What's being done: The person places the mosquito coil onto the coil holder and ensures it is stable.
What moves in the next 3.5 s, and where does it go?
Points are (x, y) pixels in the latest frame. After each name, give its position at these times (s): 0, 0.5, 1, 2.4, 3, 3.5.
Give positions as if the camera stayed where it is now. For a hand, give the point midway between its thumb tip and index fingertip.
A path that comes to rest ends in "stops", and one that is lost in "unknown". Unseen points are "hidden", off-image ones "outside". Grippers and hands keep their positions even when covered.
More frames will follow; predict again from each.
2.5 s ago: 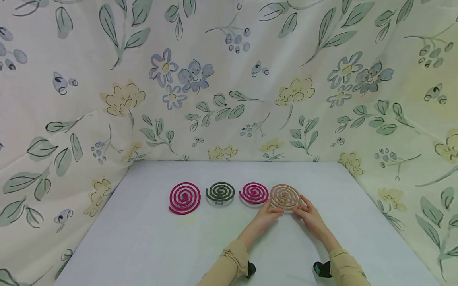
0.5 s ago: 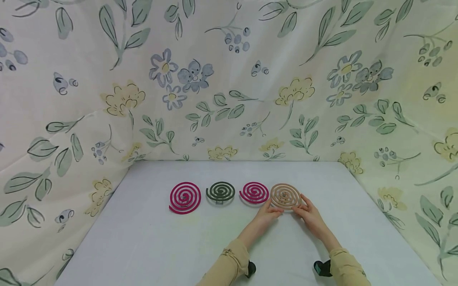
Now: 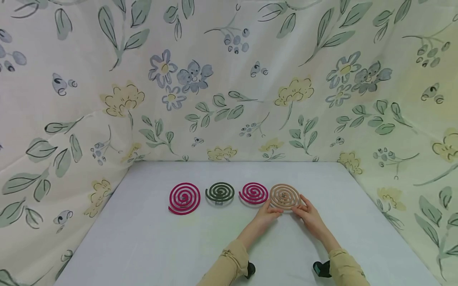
left hand: (276, 207) (276, 207) (276, 207) (277, 207) (275, 206) (275, 219)

